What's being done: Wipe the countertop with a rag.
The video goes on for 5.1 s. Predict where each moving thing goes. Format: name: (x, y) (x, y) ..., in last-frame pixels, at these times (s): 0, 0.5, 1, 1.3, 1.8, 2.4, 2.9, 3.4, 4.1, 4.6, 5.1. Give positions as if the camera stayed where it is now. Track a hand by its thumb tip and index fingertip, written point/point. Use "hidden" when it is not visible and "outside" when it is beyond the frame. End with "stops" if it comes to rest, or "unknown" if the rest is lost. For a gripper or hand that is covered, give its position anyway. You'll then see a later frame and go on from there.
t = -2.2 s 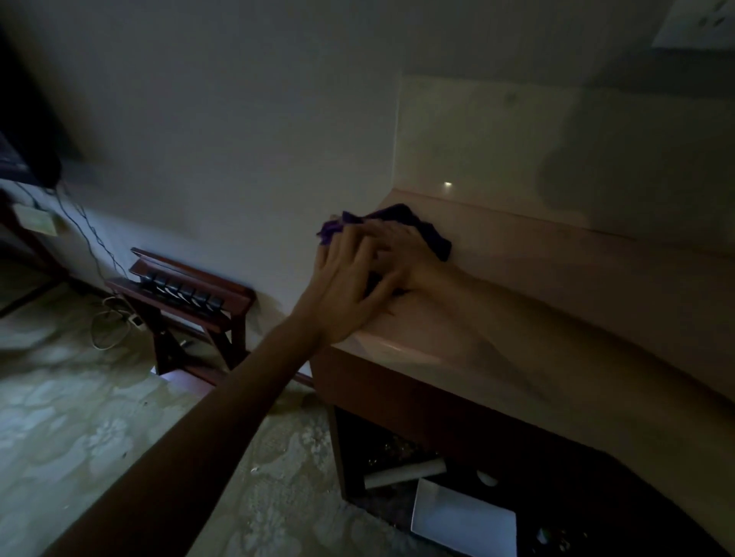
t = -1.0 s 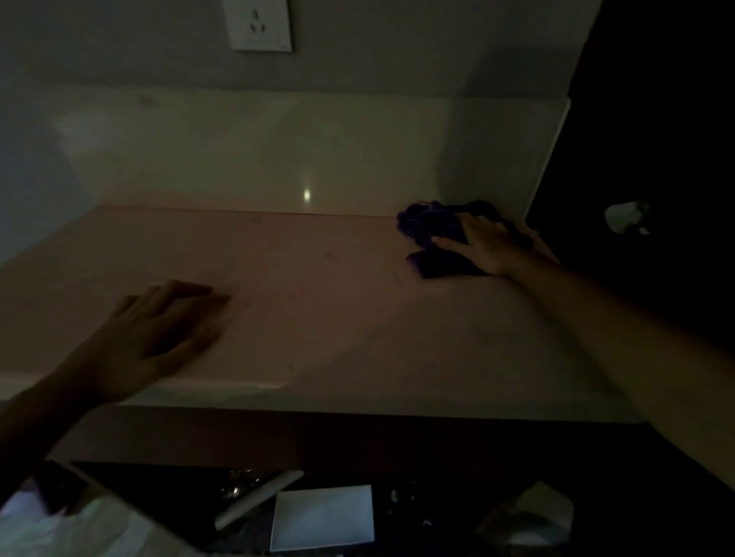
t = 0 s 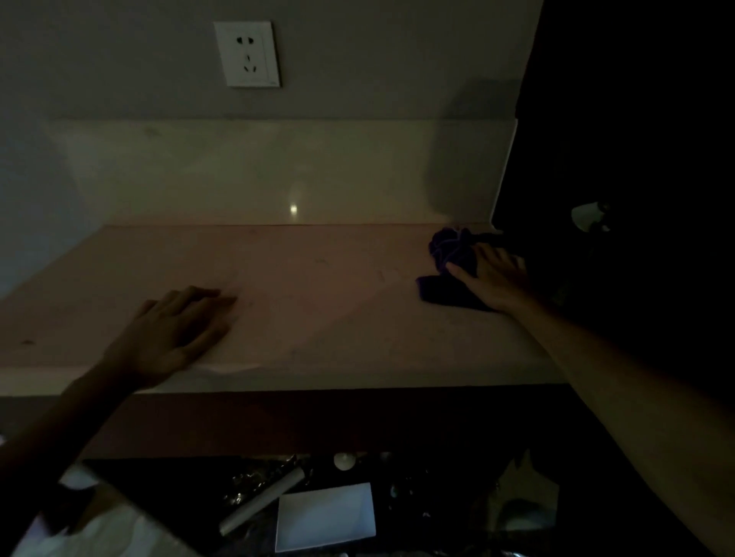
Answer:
purple rag: (462, 269) (293, 256) (83, 252) (59, 262) (290, 265) (482, 316) (250, 300) (31, 327) outside (362, 289) (489, 315)
left hand: (221, 324)/(232, 300) (232, 325)/(238, 299) (222, 326)/(231, 293) (200, 328)/(209, 301) (191, 324)/(198, 314) (162, 340)/(167, 319) (97, 332)/(117, 314) outside outside (275, 310)/(285, 293) (379, 332)/(380, 311)
right hand: (449, 265)/(470, 246) (278, 263)/(286, 240) (74, 275)/(71, 249) (46, 281)/(48, 258) (280, 275)/(284, 248) (466, 309)/(483, 287) (234, 296)/(261, 276) (46, 319)/(92, 295) outside/(8, 324) (345, 288)/(370, 270) (467, 305)/(483, 286)

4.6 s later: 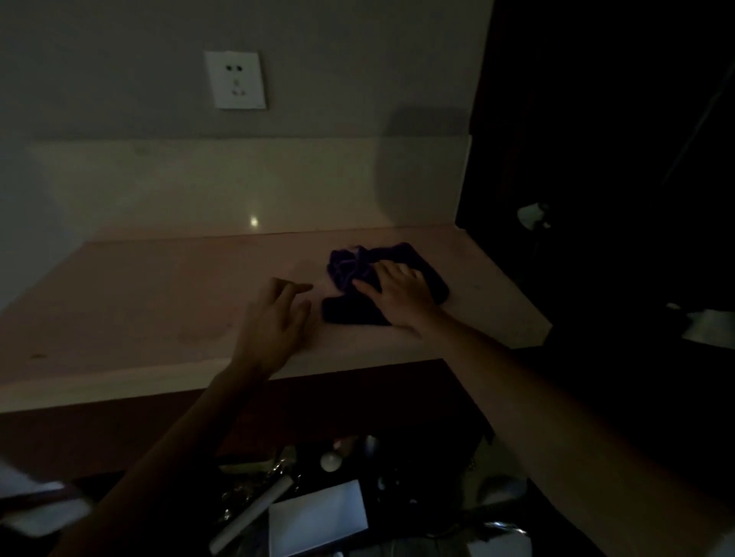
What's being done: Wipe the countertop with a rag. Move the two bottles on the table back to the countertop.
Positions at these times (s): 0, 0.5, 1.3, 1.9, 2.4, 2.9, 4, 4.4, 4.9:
purple rag: (377, 281) (483, 296) (533, 300) hidden hidden hidden hidden hidden hidden
left hand: (306, 302)/(308, 289) (394, 316)/(389, 300) (317, 421)/(324, 408) outside outside unknown
right hand: (358, 282)/(375, 267) (463, 290)/(472, 275) (362, 399)/(360, 374) outside outside outside outside outside unknown

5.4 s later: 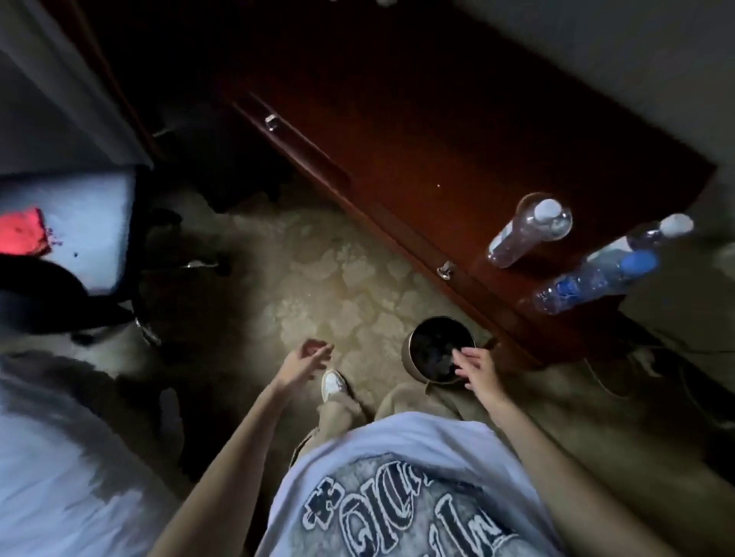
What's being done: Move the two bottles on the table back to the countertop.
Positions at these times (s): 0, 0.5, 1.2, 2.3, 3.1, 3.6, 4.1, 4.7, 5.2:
tall blue-capped bottle: (591, 283) (591, 283) (620, 380) outside outside hidden hidden hidden hidden
clear white-capped bottle: (523, 233) (523, 233) (549, 283) outside outside hidden hidden hidden hidden
left hand: (338, 345)/(329, 353) (527, 271)/(523, 210) (582, 300)/(572, 260) outside unknown
right hand: (453, 358)/(460, 359) (550, 306)/(608, 328) (590, 362)/(637, 376) outside unknown

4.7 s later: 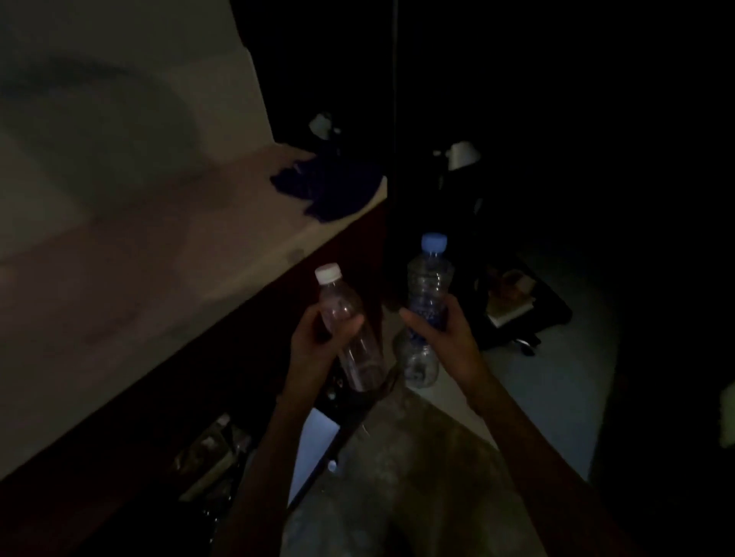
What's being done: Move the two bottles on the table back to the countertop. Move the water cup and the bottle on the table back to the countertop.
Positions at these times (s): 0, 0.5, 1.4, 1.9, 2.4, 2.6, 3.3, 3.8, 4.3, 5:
tall blue-capped bottle: (426, 310) (288, 87) (241, 85) (240, 86) (260, 70) (260, 70) hidden hidden hidden hidden
clear white-capped bottle: (349, 328) (221, 113) (214, 96) (214, 102) (227, 95) (227, 95) hidden hidden hidden hidden
left hand: (357, 327)/(344, 315) (227, 104)/(212, 112) (229, 111)/(204, 112) (235, 127)/(193, 111) (194, 126)/(167, 129) (197, 217)/(177, 222) outside outside unknown
right hand: (404, 319)/(422, 297) (266, 90)/(282, 81) (231, 102)/(247, 85) (236, 105)/(252, 89) (248, 100)/(261, 102) (251, 209)/(252, 210) (399, 497)/(401, 489) outside outside unknown

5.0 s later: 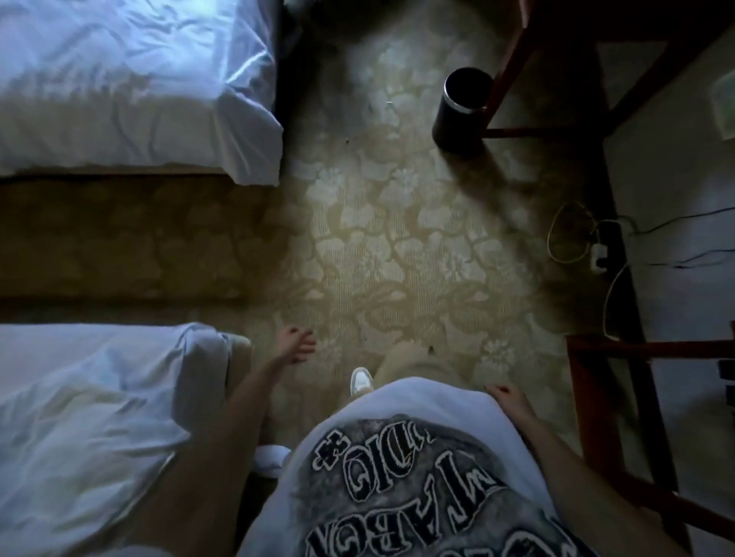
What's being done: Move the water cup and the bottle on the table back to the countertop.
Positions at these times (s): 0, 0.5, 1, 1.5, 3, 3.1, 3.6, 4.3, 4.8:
white-capped bottle with pale blue label: hidden hidden outside outside outside outside (469, 31) (437, 259) outside
shallow clear glass cup: hidden outside outside outside outside outside (519, 47) (512, 270) outside
left hand: (311, 330)/(313, 338) (297, 182)/(299, 186) (315, 49)/(313, 43) outside outside outside (543, 33)/(528, 48) (544, 273)/(527, 279) outside
right hand: (490, 393)/(486, 402) (431, 152)/(431, 159) (431, 47)/(429, 52) outside outside outside (488, 22)/(470, 53) (465, 255)/(431, 286) outside

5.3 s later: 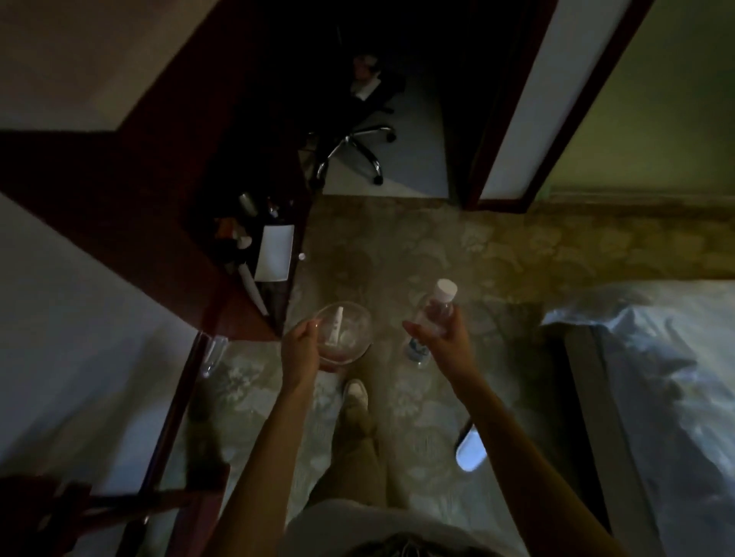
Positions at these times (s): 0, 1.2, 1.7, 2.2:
white-capped bottle with pale blue label: (431, 322) outside outside outside
shallow clear glass cup: (340, 333) outside outside outside
left hand: (319, 321)/(330, 319) outside unknown
right hand: (405, 324)/(429, 304) outside outside outside

